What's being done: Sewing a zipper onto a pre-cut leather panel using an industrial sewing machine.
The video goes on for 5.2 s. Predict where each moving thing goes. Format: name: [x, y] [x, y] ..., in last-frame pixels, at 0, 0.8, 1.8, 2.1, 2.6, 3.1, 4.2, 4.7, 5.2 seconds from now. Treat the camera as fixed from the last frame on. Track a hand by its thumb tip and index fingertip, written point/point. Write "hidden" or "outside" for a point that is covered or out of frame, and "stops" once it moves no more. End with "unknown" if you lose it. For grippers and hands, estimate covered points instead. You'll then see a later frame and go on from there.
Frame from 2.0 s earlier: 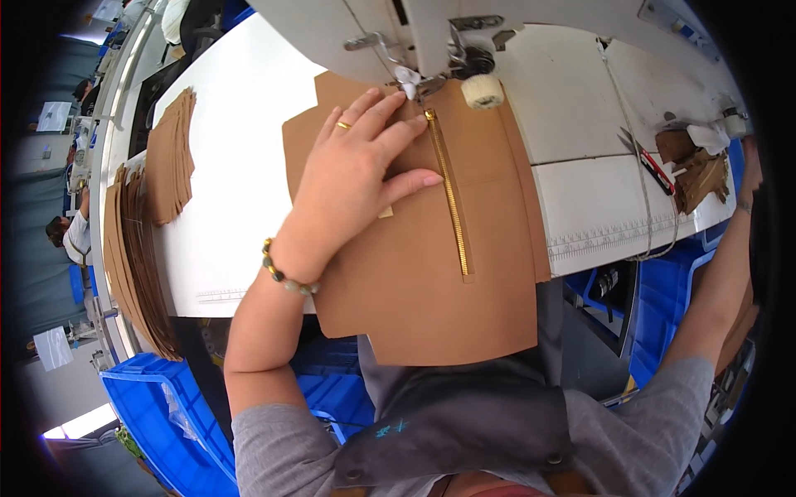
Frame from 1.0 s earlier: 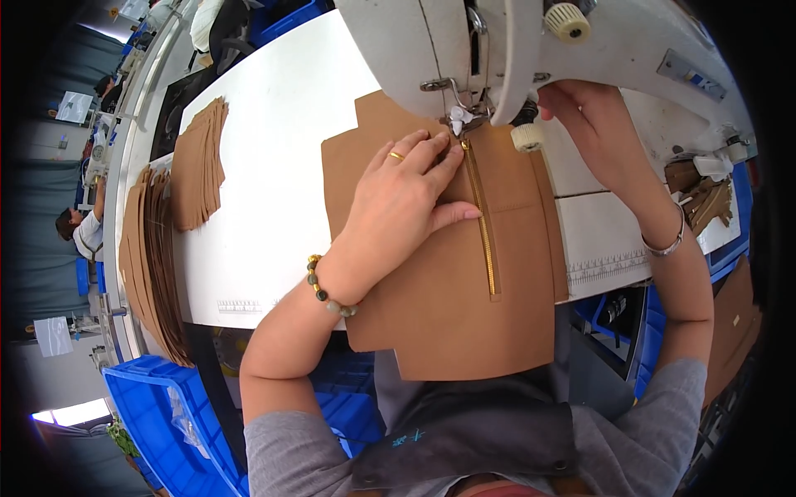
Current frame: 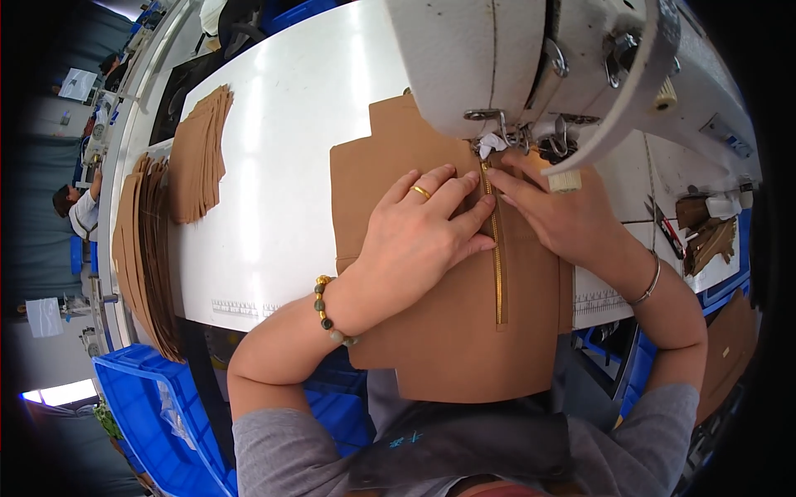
brown leather panel with gold zipper: [458, 263] [457, 266] [456, 263] [456, 259] [453, 252] [453, 247] [442, 225] [434, 223] [443, 219]
left hand: [481, 245]/[486, 199] [480, 247]/[481, 194] [482, 244]/[472, 174] [480, 240]/[472, 170] [479, 233]/[470, 165] [475, 223]/[465, 158] [449, 266]/[448, 290] [431, 270]/[444, 282] [462, 312]/[464, 286]
right hand: [512, 200]/[494, 174] [500, 219]/[491, 184] [503, 216]/[493, 173] [502, 212]/[493, 170] [499, 207]/[488, 165] [500, 199]/[497, 166] [499, 330]/[504, 310] [506, 315]/[503, 300] [506, 325]/[501, 305]

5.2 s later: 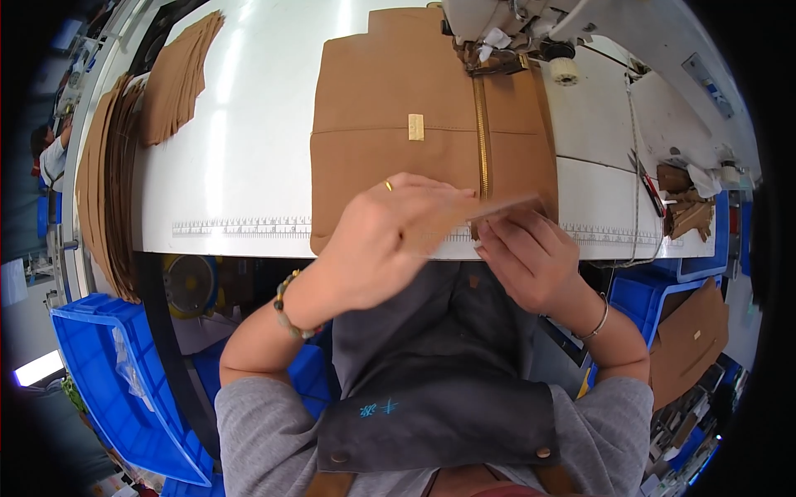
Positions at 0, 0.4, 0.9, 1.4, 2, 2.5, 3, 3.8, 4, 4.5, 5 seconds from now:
brown leather panel with gold zipper: [433, 130] [434, 140] [433, 141] [435, 141] [438, 132] [437, 130] [442, 105] [437, 85] [437, 85] [436, 83] [430, 65]
left hand: [450, 222]/[452, 198] [439, 275]/[482, 228] [448, 274]/[479, 226] [461, 287]/[473, 231] [471, 240]/[473, 152] [470, 244]/[470, 149] [470, 192]/[466, 101] [467, 188]/[463, 123] [472, 198]/[471, 132] [472, 194]/[472, 134] [469, 152]/[465, 98]
right hand: [489, 254]/[486, 229] [495, 276]/[489, 248] [496, 280]/[488, 259] [517, 251]/[524, 226] [492, 258]/[491, 224] [490, 212]/[488, 142] [489, 181]/[491, 122] [498, 182]/[495, 141] [498, 184]/[496, 143] [496, 183]/[496, 142] [489, 146]/[494, 111]

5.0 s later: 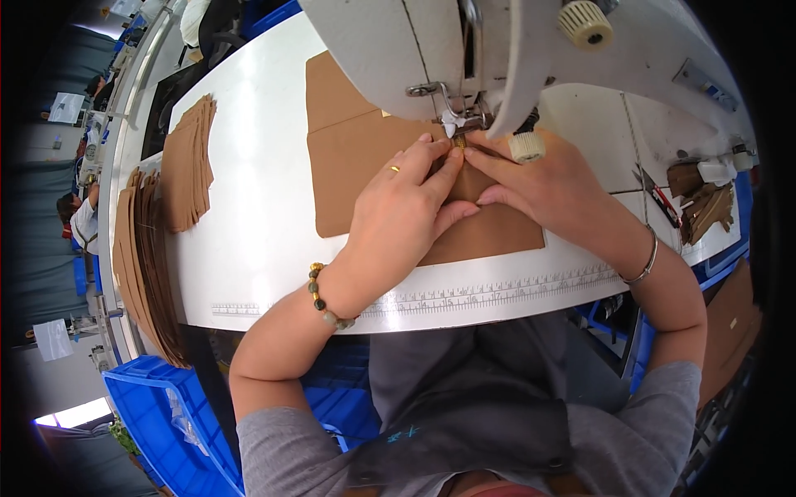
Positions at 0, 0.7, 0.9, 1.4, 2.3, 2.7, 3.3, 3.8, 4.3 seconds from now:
brown leather panel with gold zipper: [410, 130] [397, 122] [395, 121] [399, 116] [391, 115] [392, 112] [397, 103] hidden hidden
right hand: [485, 202]/[483, 164] [487, 196]/[475, 153] [487, 197]/[472, 150] [513, 163]/[487, 134] [487, 188]/[477, 144] [483, 186]/[476, 142] unknown

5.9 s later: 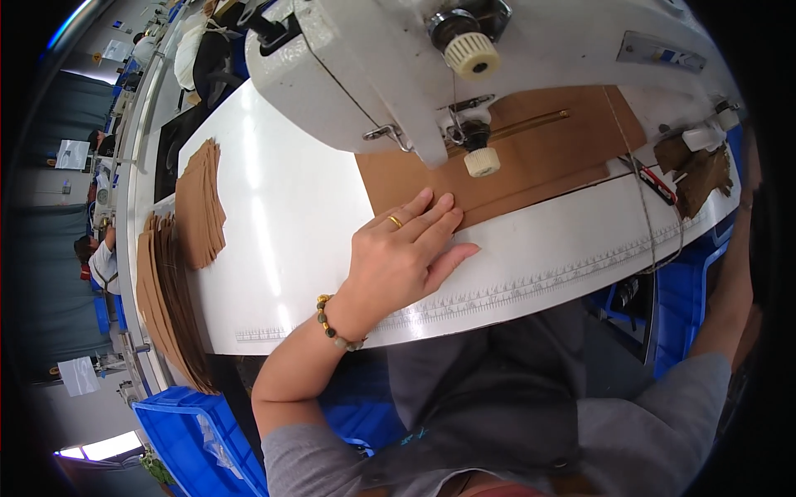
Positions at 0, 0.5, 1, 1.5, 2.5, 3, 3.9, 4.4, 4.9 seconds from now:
brown leather panel with gold zipper: [510, 147] [511, 142] [513, 131] [532, 143] [476, 152] [462, 147] [457, 144] [451, 144] [458, 153]
left hand: [462, 246]/[453, 215] [487, 202]/[470, 155] [459, 168]/[474, 137] [472, 206]/[494, 164] [422, 208]/[443, 176] [418, 183]/[418, 178] [401, 176]/[389, 143] [422, 126]/[411, 112] [404, 123]/[401, 105]

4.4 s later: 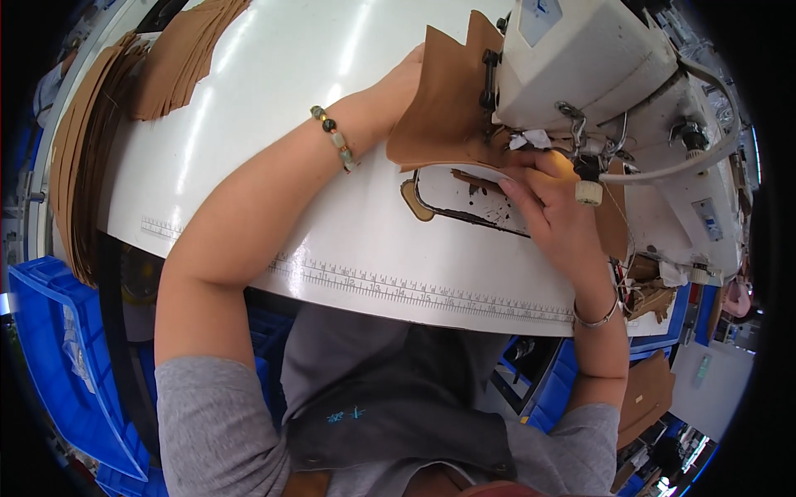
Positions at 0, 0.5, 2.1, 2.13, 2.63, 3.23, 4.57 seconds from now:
brown leather panel with gold zipper: [495, 147] [494, 157] [512, 167] [511, 166] [511, 163] [515, 160] [515, 170]
left hand: [473, 114]/[471, 95] [457, 100]/[464, 83] [473, 191]/[481, 151] [473, 192]/[480, 152] [476, 195]/[481, 155] [475, 194]/[480, 152] [463, 196]/[472, 162]
right hand: [504, 187]/[505, 176] [491, 216]/[501, 184] unknown

